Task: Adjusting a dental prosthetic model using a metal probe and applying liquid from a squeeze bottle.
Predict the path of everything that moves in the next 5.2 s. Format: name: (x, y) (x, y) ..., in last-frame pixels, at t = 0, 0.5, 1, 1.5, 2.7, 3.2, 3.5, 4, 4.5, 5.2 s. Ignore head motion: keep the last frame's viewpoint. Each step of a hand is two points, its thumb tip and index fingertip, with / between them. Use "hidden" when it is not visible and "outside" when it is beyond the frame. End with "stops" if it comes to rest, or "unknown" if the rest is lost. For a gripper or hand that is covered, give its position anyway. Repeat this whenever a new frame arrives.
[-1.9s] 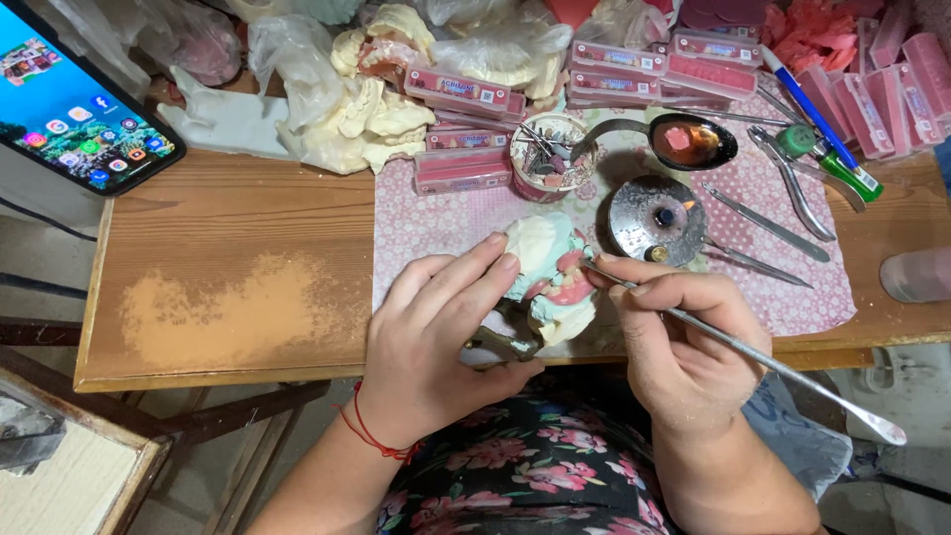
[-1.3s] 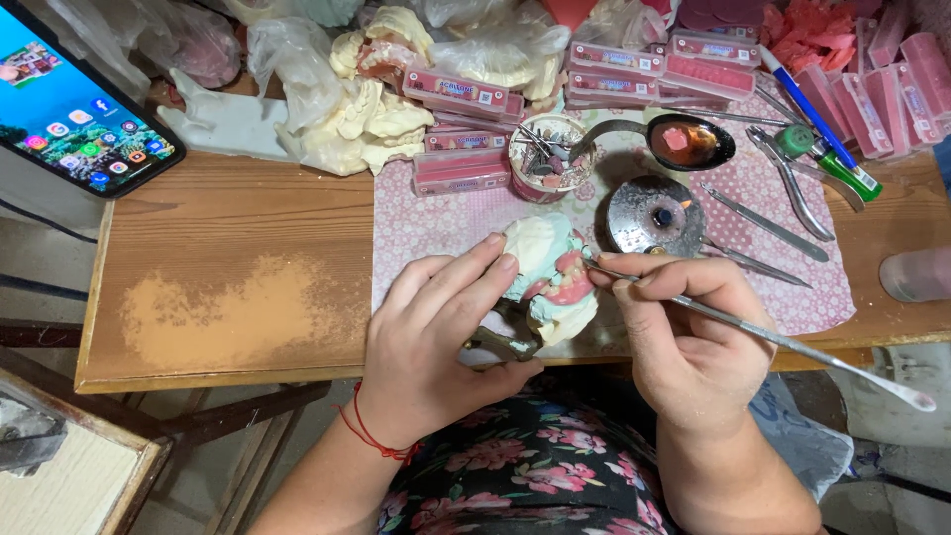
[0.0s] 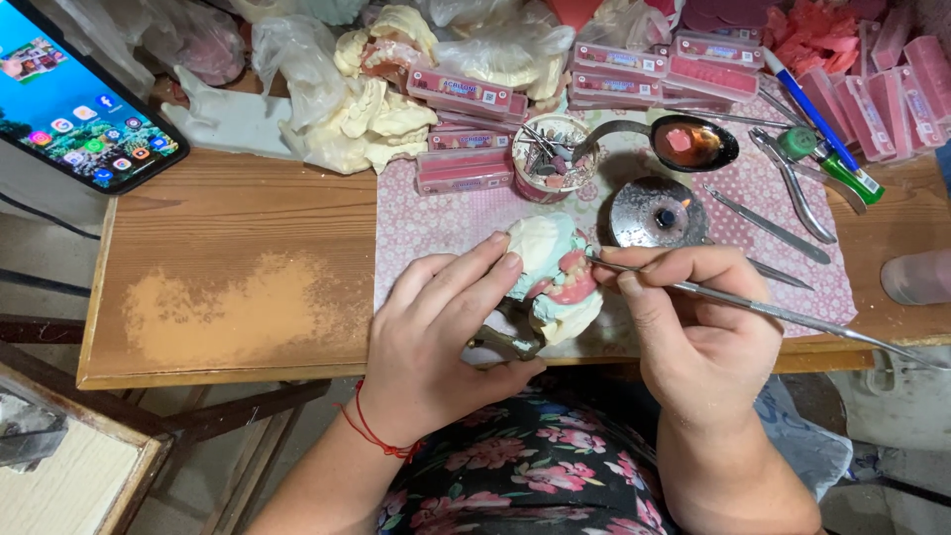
long metal probe: (770, 311) (766, 310) (767, 315) (767, 311) (770, 297) (774, 288) (787, 278) (922, 89) (914, 48) (792, 321)
left hand: (547, 349)/(517, 264) (549, 349)/(517, 264) (550, 349)/(516, 264) (547, 347)/(516, 263) (549, 350)/(517, 263) (547, 350)/(515, 263) (549, 353)/(514, 267) (533, 354)/(519, 259) (519, 285)/(547, 195) (513, 313)/(576, 209)
right hand: (631, 275)/(653, 279) (628, 268)/(651, 271) (628, 272)/(651, 278) (631, 273)/(653, 283) (628, 268)/(652, 273) (633, 266)/(664, 271) (650, 272)/(683, 268) (796, 119)/(858, 89) (777, 123)/(808, 102) (676, 304)/(721, 305)

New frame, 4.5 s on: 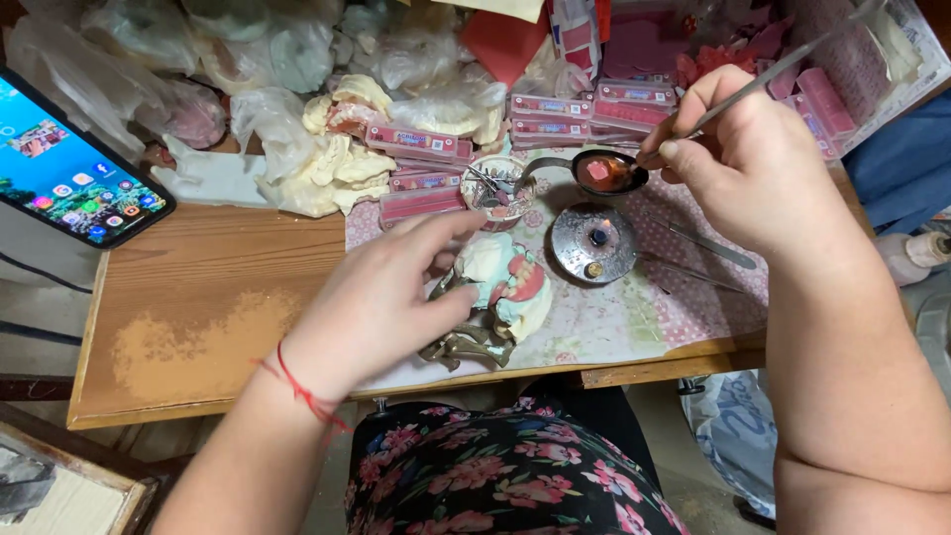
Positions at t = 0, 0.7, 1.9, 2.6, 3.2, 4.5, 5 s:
long metal probe: (755, 85) (696, 308) (622, 331) (624, 332) (623, 332) (779, 108) (791, 145)
left hand: (466, 296)/(486, 219) (466, 323)/(512, 229) (455, 322)/(494, 235) (457, 320)/(495, 235) (452, 322)/(494, 235) (484, 296)/(484, 226) (523, 394)/(458, 278)
right hand: (670, 148)/(687, 130) (603, 303)/(639, 301) (543, 311)/(579, 312) (542, 308)/(577, 313) (542, 308)/(576, 310) (675, 153)/(703, 136) (709, 152)/(757, 142)

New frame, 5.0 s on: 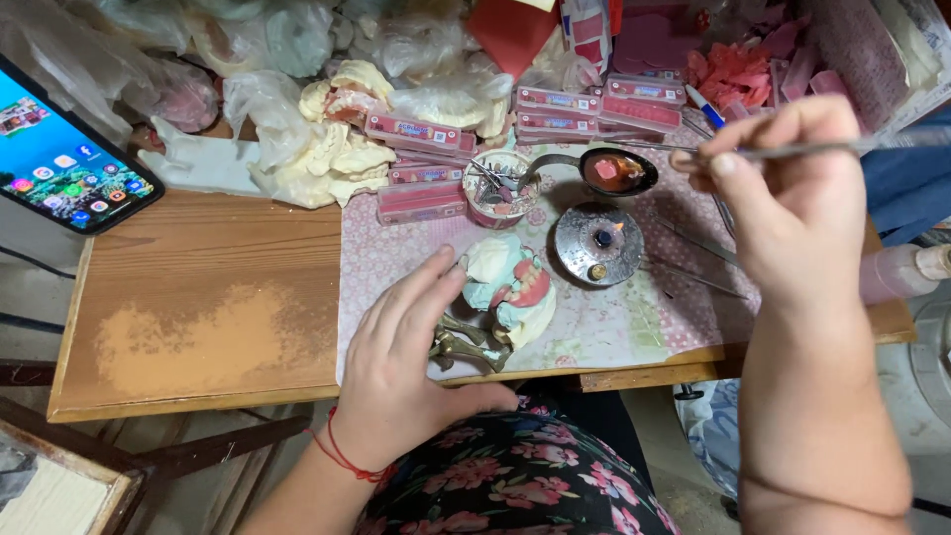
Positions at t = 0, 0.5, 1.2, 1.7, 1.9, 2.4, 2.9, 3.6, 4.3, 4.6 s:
long metal probe: (810, 149) (661, 354) (638, 378) (628, 379) (626, 377) (630, 375) (633, 370) (647, 365) (660, 357) (659, 356)
left hand: (521, 398)/(458, 276) (506, 372)/(450, 339) (500, 375)/(451, 338) (497, 374)/(453, 336) stops
right hand: (722, 153)/(774, 144) (567, 319)/(595, 319) (552, 321)/(582, 334) (551, 325)/(579, 338) (548, 329)/(578, 340) (550, 325)/(583, 338) (554, 324)/(583, 335) (556, 328)/(582, 330) (560, 321)/(582, 326) (558, 312)/(574, 323)

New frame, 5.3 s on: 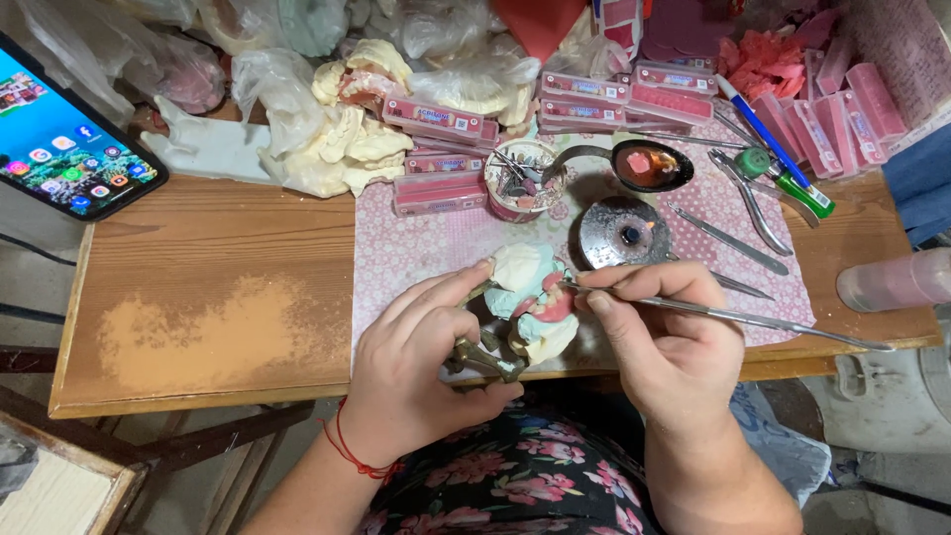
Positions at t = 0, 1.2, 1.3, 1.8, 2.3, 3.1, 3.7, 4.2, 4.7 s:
long metal probe: (728, 315) (732, 297) (727, 296) (865, 219) (847, 87) (794, 286) (669, 404) (652, 403) (648, 407)
right hand: (597, 300)/(626, 296) (599, 294)/(628, 287) (594, 292)/(619, 288) (736, 196)/(781, 201) (723, 150)/(755, 135) (680, 275)/(725, 275) (564, 341)/(598, 354) (558, 339)/(592, 356) (557, 344)/(592, 357)

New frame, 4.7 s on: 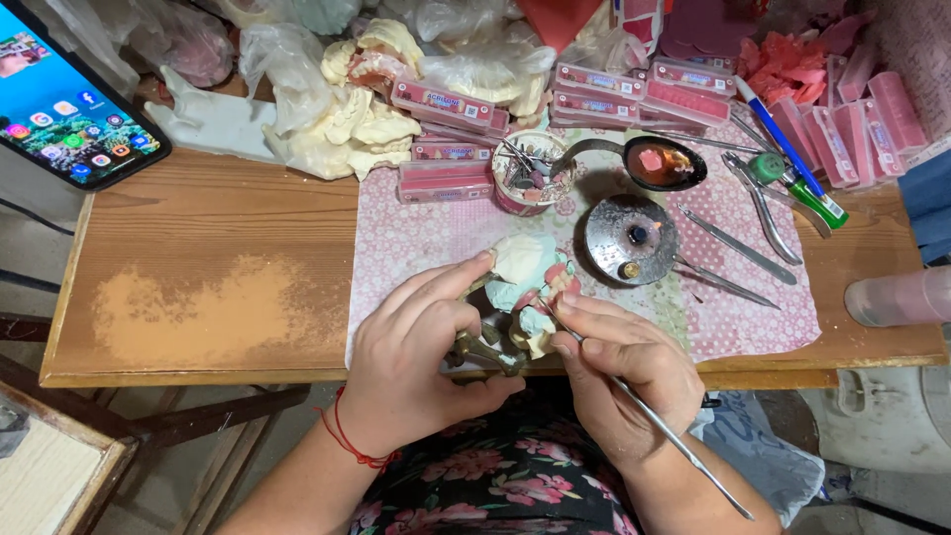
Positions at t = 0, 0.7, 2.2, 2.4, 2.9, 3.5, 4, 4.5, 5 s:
dental model on metal articulator: (520, 300) (525, 312) (536, 304) (556, 321) (534, 346) (509, 350) (511, 353) (515, 348) (516, 344)
long metal probe: (648, 412) (832, 159) (742, 213) stops
squeeze bottle with pink liquid: (903, 299) (903, 299) (903, 299) (915, 295) (717, 324) (611, 352) (626, 364) (616, 385) (618, 385)
left hand: (523, 370)/(472, 335) (521, 373)/(474, 337) (503, 382)/(496, 281) (503, 370)/(527, 273) (478, 360)/(528, 282) (464, 362)/(527, 292) (456, 360)/(525, 288) (453, 355)/(521, 281) (450, 345)/(509, 271)
right hand: (558, 342)/(593, 357) (763, 167)/(827, 150) (933, 305)/outside (873, 303)/outside (708, 373)/(764, 307) (620, 408)/(629, 323) (633, 418)/(645, 326) (623, 440)/(631, 353) (625, 437)/(639, 348)

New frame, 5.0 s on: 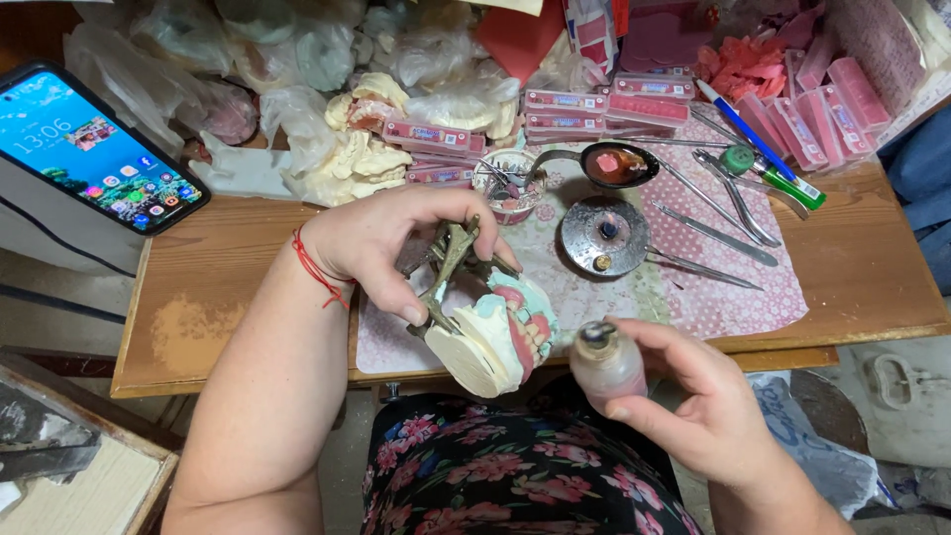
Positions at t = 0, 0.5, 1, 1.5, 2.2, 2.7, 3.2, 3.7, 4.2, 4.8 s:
dental model on metal articulator: (484, 318) (492, 273) (415, 322) (407, 324) (400, 309) (401, 298) (393, 286) (395, 281) (390, 275) (391, 296)
squeeze bottle with pink liquid: (608, 367) (623, 341) (566, 345) (545, 351) (528, 354) (516, 329) (499, 333) (503, 305) (496, 317) (910, 259)
left hand: (427, 320)/(476, 259) (394, 280)/(443, 186) (305, 343)/(392, 268) (315, 339)/(380, 269) (302, 337)/(375, 262) (310, 331)/(371, 249) (312, 328)/(378, 258) (314, 326)/(377, 245) (309, 325)/(396, 249) (319, 337)/(370, 259)
right hand: (609, 409)/(617, 328) (620, 383)/(645, 308) (577, 393)/(584, 284) (559, 396)/(563, 290) (534, 394)/(549, 303) (517, 366)/(540, 287) (502, 366)/(524, 296) (504, 339)/(528, 266) (503, 351)/(519, 280) (867, 275)/outside

